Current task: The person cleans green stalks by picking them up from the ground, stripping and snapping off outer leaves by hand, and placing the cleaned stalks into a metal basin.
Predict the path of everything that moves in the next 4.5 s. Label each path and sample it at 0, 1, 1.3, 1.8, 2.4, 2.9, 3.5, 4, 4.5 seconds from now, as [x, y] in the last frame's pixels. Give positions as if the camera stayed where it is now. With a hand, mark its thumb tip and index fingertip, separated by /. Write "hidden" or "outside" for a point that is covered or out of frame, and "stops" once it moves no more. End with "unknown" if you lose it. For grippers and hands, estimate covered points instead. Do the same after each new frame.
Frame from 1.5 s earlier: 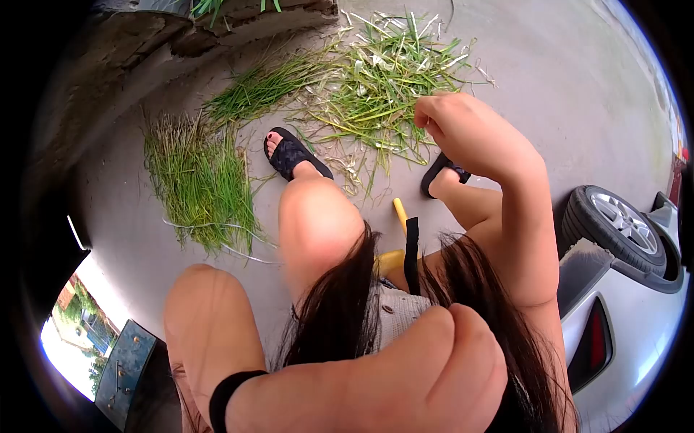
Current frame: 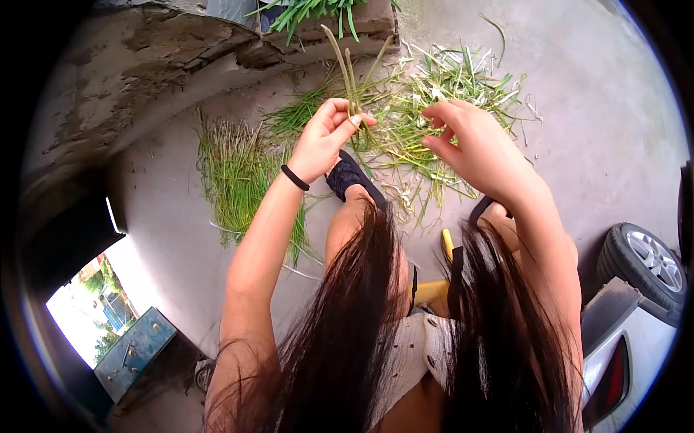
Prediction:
small bunch of green stalks: [354, 103] [458, 110] [455, 134] [472, 111] [499, 112] [506, 117] [515, 136] [513, 142] [503, 135]
left hand: [358, 117]/[360, 111] [453, 46]/[460, 53] [499, 78]/[504, 81] [523, 121]/[515, 109] [547, 128]/[535, 115] [553, 134]/[551, 132] [558, 147]/[562, 157] [556, 156]/[558, 166] [546, 141]/[550, 157]
right hand: [433, 137]/[433, 115] [605, 108]/[578, 93] [575, 102]/[553, 73] [530, 108]/[521, 95] [559, 103]/[551, 105] [560, 111]/[551, 106] [572, 118]/[562, 118] [627, 90]/[617, 87] [620, 92]/[602, 83]

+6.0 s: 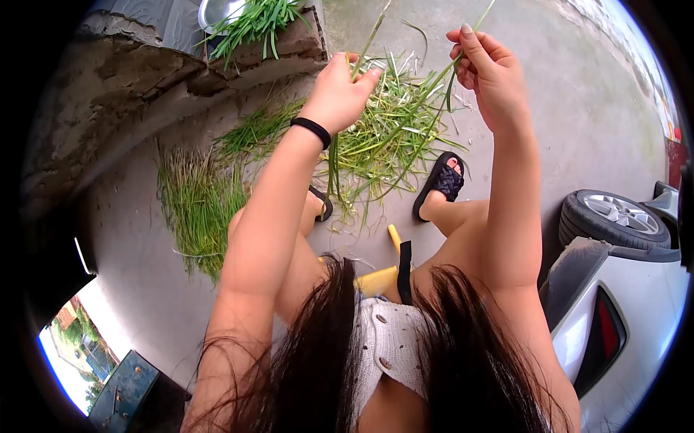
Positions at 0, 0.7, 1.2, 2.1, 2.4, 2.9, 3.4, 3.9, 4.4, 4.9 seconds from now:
small bunch of green stalks: [347, 92] [391, 81] [346, 92] [348, 87] [369, 102] [394, 79] [429, 62] [389, 79] [382, 79] [383, 91]
left hand: [378, 69]/[369, 76] [418, 85]/[417, 82] [345, 36]/[360, 35] [381, 67]/[395, 77] [383, 74]/[404, 75] [354, 49]/[378, 58] [321, 46]/[335, 39] [389, 56]/[393, 57] [387, 55]/[396, 60] [394, 65]/[406, 72]
right hand: [464, 29]/[448, 38] [415, 35]/[399, 44] [372, 76]/[359, 82] [392, 46]/[382, 52] [442, 21]/[443, 21] [427, 32]/[419, 42] [464, 24]/[445, 27] [398, 62]/[401, 51] [408, 57]/[405, 56] [452, 32]/[452, 30]

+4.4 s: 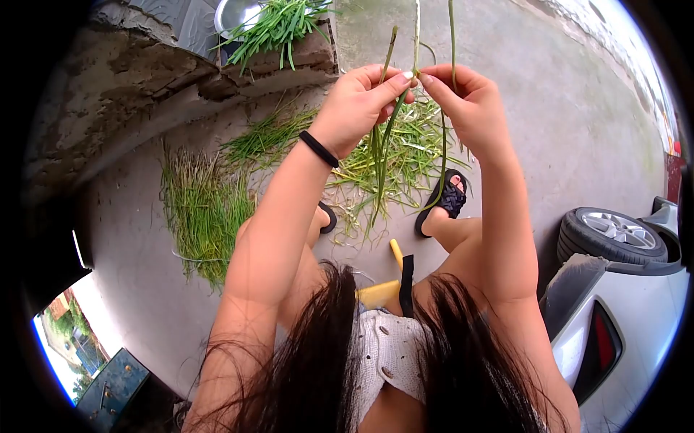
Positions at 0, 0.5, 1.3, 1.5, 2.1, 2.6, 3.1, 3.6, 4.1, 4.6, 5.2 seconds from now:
small bunch of green stalks: [401, 100] [401, 111] [400, 112] [399, 110] [409, 121] [415, 122] [416, 126] [404, 135] [413, 126] [413, 145] [401, 151]
left hand: [408, 78]/[415, 82] [415, 88]/[424, 95] [414, 83]/[423, 91] [412, 82]/[422, 91] [417, 84]/[431, 103] [424, 96]/[439, 112] [433, 96]/[446, 119] [432, 120]/[440, 147] [431, 98]/[444, 118] [438, 106]/[450, 128] [432, 96]/[443, 115]
right hand: [426, 81]/[423, 79] [468, 58]/[467, 55] [429, 78]/[422, 81] [430, 77]/[422, 80] [439, 62]/[440, 60] [479, 48]/[465, 52] [454, 60]/[463, 68] [552, 59]/[548, 65] [445, 80]/[444, 88] [456, 80]/[450, 88] [460, 74]/[455, 84]

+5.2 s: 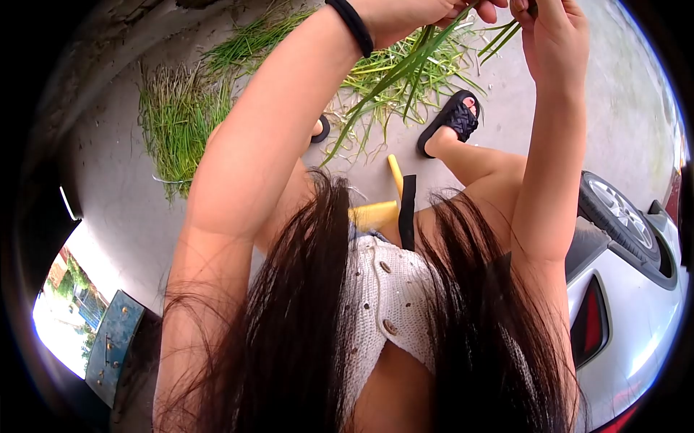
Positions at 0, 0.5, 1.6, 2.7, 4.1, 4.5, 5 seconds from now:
small bunch of green stalks: [436, 38] outside outside outside [432, 2] outside [436, 1]
left hand: outside/[504, 7] outside outside outside outside outside outside

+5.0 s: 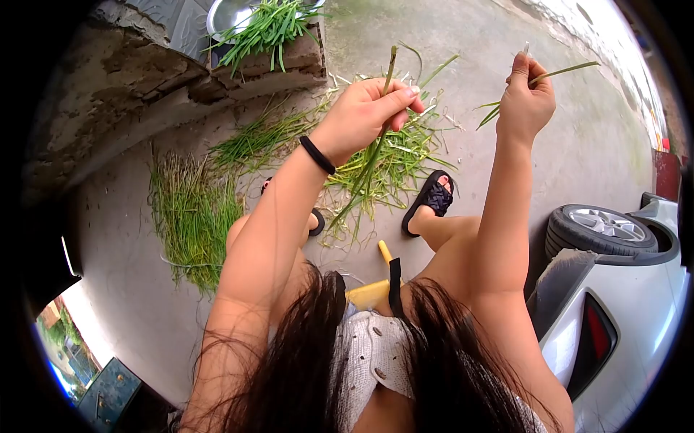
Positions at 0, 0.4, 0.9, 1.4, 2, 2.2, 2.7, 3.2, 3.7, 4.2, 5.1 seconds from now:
small bunch of green stalks: [385, 121] [387, 113] [391, 115] [388, 108] [382, 120] [380, 122] [384, 118] [372, 113] [360, 103] [382, 110] [384, 99]
left hand: [413, 91]/[422, 110] [409, 84]/[420, 102] [412, 87]/[423, 105] [407, 82]/[412, 89] [410, 88]/[412, 98] [411, 91]/[413, 98] [419, 92]/[414, 94] [395, 68]/[395, 73] [356, 47]/[361, 58] [315, 38]/[319, 46] [378, 65]/[386, 70]
right hand: [519, 54]/[515, 61] [433, 75]/[427, 78] [430, 81]/[426, 84] [420, 85]/[421, 87] [458, 64]/[458, 65] [487, 58]/[485, 59] [438, 74]/[441, 72] [491, 55]/[489, 64] [420, 91]/[422, 96] [395, 113]/[377, 121] [383, 81]/[380, 86]

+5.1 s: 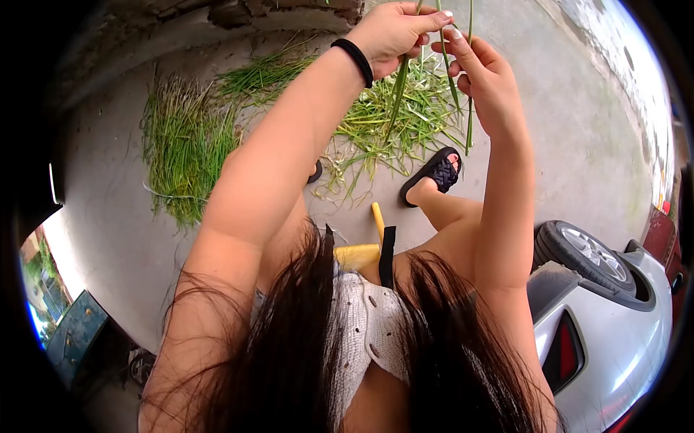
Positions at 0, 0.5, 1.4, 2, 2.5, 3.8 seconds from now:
small bunch of green stalks: [442, 54] [471, 73] [484, 67] [503, 70] [490, 69] [515, 93]
left hand: [447, 19]/[452, 28] [414, 4]/[432, 12] [456, 25]/[458, 27] outside [477, 25]/[483, 33] [485, 98]/[485, 118]
right hand: [453, 35]/[442, 40] [485, 39]/[469, 42] [479, 56]/[467, 46] [506, 69]/[491, 56] [489, 55]/[479, 47] [560, 52]/[553, 50]

